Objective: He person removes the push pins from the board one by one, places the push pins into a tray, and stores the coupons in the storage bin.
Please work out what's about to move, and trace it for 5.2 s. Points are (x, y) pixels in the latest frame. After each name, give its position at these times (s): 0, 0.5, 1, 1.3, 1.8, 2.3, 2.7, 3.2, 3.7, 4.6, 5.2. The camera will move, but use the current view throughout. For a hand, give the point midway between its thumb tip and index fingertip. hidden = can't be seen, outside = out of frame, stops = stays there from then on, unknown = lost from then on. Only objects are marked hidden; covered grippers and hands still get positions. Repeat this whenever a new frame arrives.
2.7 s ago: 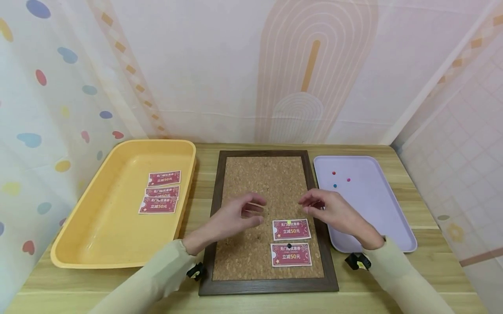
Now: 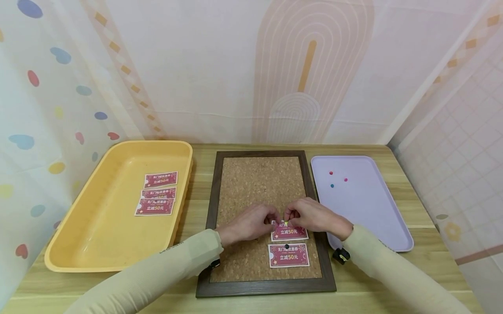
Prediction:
red paper coupon: (289, 231) (289, 231) (289, 231) (289, 231) (290, 231) (289, 231) (289, 231) (289, 229) (286, 230) (276, 220) (253, 212)
yellow push pin: (286, 223) (286, 223) (287, 223) (287, 223) (286, 223) (286, 223) (286, 222) (287, 221) (294, 213) (315, 200) (334, 194)
left hand: (266, 223) (266, 225) (266, 225) (266, 225) (266, 224) (266, 225) (266, 225) (266, 225) (264, 219) (251, 210) (228, 200)
right hand: (276, 222) (276, 222) (277, 222) (277, 222) (277, 221) (276, 221) (276, 222) (278, 221) (284, 211) (305, 201) (322, 192)

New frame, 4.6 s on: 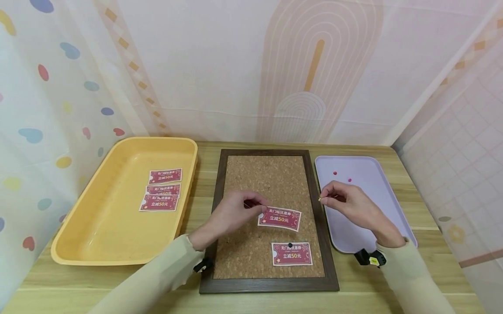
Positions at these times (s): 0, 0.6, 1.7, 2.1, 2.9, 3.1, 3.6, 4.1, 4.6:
red paper coupon: (280, 218) (258, 210) (201, 202) (181, 194) (163, 192) (162, 195) (163, 199) stops
yellow push pin: (319, 200) (338, 193) (356, 192) (354, 187) (349, 186) (348, 188) (344, 195) stops
left hand: (256, 208) (233, 198) (174, 193) (155, 187) (142, 185) (140, 187) (142, 192) (142, 189) (147, 172)
right hand: (309, 200) (327, 192) (344, 190) (343, 186) (338, 186) (337, 188) stops

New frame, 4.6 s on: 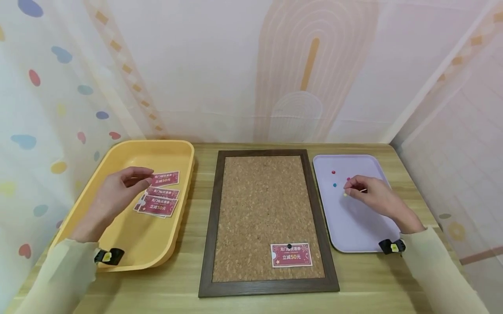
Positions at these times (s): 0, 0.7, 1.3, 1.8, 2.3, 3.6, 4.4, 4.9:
left hand: (143, 175) (184, 185) (231, 212) (250, 231) (259, 239) (264, 249) stops
right hand: (333, 190) (320, 200) (301, 214) (290, 227) (280, 237) (278, 243) stops

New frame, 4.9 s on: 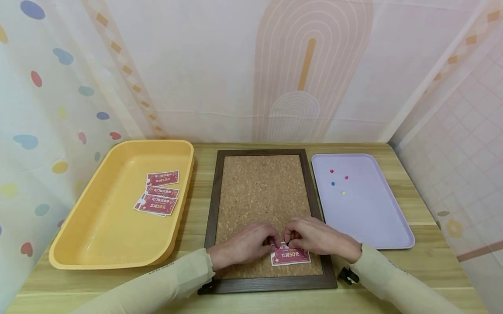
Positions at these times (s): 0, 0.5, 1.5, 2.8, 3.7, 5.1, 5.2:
red paper coupon: (290, 254) (290, 254) (290, 254) (244, 223) (186, 199) (160, 199) (160, 199)
black push pin: (287, 243) (287, 243) (288, 243) (318, 205) (340, 191) (339, 195) (339, 196)
left hand: (264, 247) (264, 246) (263, 245) (218, 211) (158, 193) (136, 191) (136, 192)
right hand: (278, 242) (278, 242) (279, 244) (307, 206) (329, 192) stops

